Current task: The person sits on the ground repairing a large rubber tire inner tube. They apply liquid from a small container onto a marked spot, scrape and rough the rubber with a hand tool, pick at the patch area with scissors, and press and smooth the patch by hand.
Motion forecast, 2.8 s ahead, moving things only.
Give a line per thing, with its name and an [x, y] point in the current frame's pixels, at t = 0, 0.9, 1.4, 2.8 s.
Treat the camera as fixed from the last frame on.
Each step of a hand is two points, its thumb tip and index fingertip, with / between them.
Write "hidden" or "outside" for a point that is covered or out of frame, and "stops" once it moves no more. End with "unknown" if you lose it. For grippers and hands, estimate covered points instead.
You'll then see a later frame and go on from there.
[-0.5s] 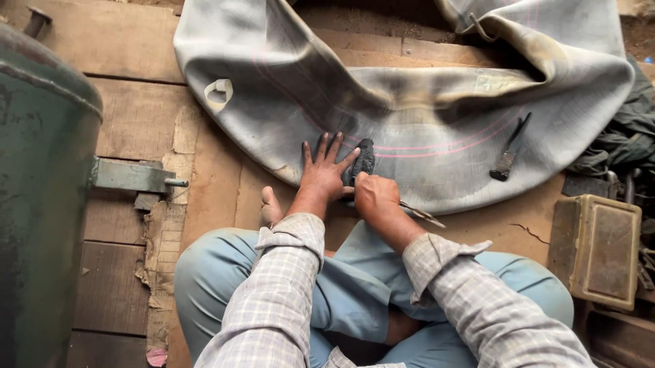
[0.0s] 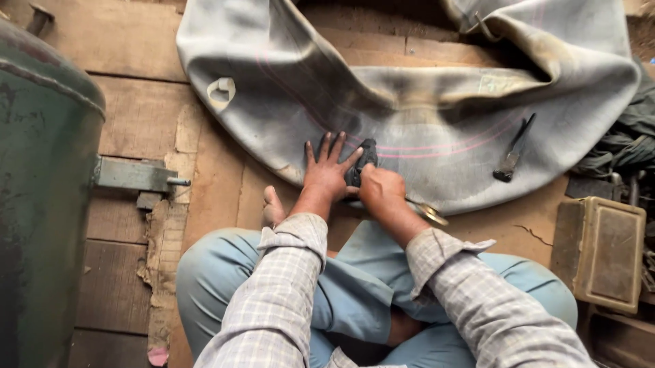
metal scissors with brass handles: [408, 202] [413, 207] [417, 199] [416, 187]
left hand: [362, 197]/[361, 149] [363, 196]/[362, 148] [362, 198]/[361, 148] [361, 180]/[359, 147]
right hand: [361, 184]/[371, 177] [368, 187]/[374, 186] [370, 184]/[378, 186] [376, 163]/[384, 169]

